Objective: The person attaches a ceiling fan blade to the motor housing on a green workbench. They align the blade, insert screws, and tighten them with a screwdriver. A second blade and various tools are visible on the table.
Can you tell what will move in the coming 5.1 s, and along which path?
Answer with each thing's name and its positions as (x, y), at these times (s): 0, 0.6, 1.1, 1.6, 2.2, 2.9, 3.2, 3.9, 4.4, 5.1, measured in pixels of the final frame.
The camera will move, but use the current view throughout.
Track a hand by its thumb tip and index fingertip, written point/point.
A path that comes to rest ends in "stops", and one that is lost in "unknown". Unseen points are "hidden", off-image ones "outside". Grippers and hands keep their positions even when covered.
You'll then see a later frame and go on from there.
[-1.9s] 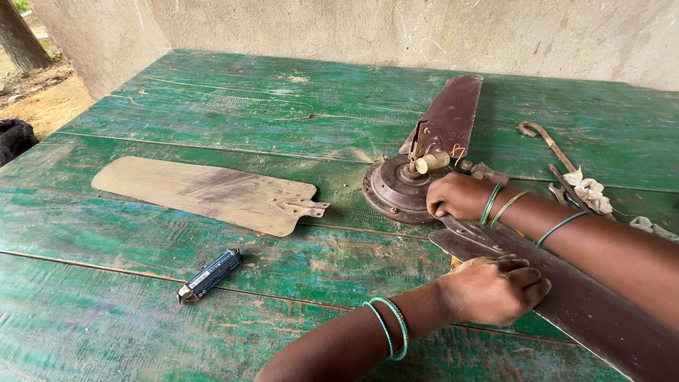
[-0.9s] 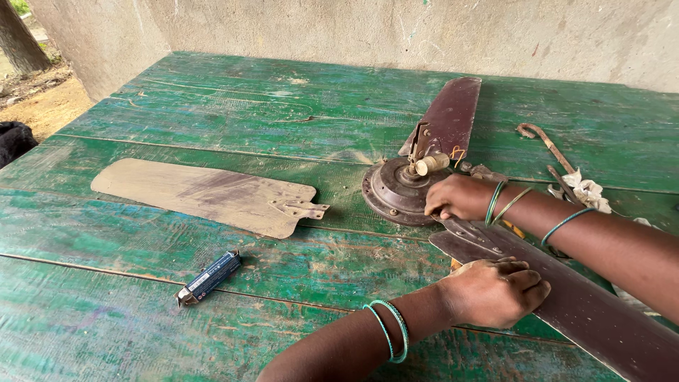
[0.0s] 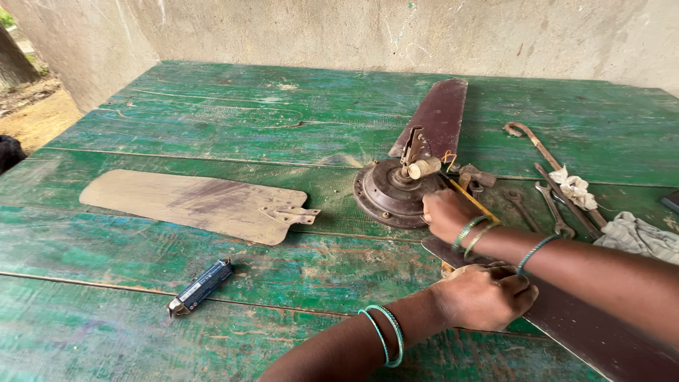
long screwdriver with green handle and yellow shaft: (490, 215) (490, 215) (490, 215) (490, 215) (553, 129) (520, 154) (518, 152) (513, 140) (501, 140) (475, 129)
right hand: (441, 214)/(433, 213) (436, 214)/(430, 213) (435, 216)/(437, 217) (465, 202)/(488, 201) (563, 136)/(557, 139) (502, 178)/(497, 177) (494, 178)/(498, 175) (502, 171)/(518, 174) (489, 173)/(503, 173) (480, 166)/(494, 161)

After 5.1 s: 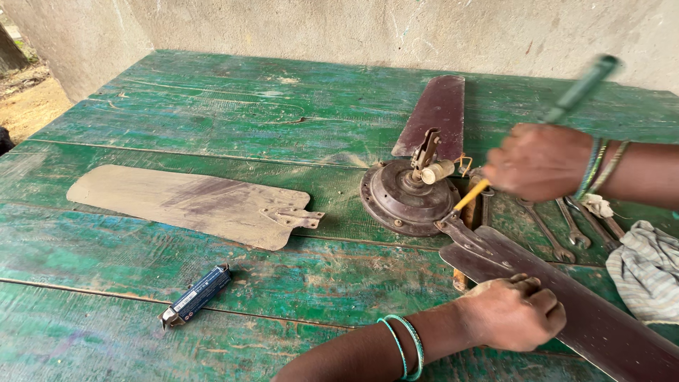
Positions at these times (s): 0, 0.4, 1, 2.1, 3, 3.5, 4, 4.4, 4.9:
long screwdriver with green handle and yellow shaft: (527, 143) (529, 150) (495, 147) (497, 135) (445, 135) (518, 138) (533, 154) (536, 142) (542, 288)
left hand: (542, 326)/(550, 306) (542, 330)/(547, 312) (551, 324)/(558, 308) (546, 322)/(558, 304) (549, 325)/(557, 307) (538, 330)/(549, 312) (541, 329)/(548, 310) (561, 353)/(552, 310) (405, 164)/(396, 151)
right hand: (497, 171)/(513, 166) (499, 178)/(512, 177) (468, 190)/(480, 180) (477, 179)/(490, 175) (455, 179)/(461, 172) (500, 181)/(507, 180) (490, 190)/(500, 190) (486, 197)/(507, 181) (493, 330)/(515, 294)

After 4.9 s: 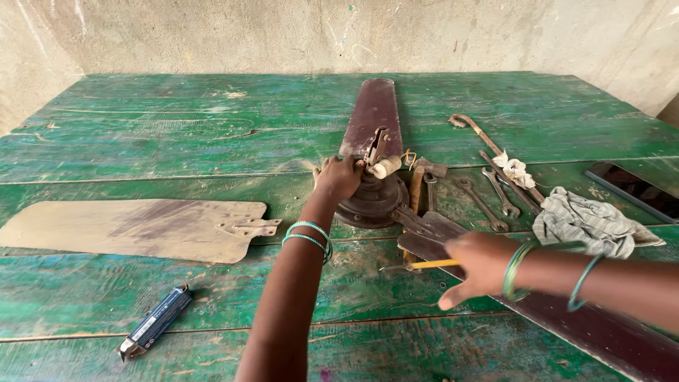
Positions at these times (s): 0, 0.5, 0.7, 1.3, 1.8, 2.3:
long screwdriver with green handle and yellow shaft: (486, 258) (484, 224) (498, 211) (504, 169) (496, 154) (502, 147)
left hand: (361, 162)/(352, 151) (361, 170)/(348, 167) (364, 172)/(345, 171) (369, 181)/(335, 170) (381, 184)/(350, 189) (323, 170)/(318, 183)
right hand: (450, 302)/(467, 267) (463, 244)/(457, 237) (465, 222)/(464, 221) (477, 182)/(477, 183) (472, 169)/(469, 165) (477, 166)/(478, 169)

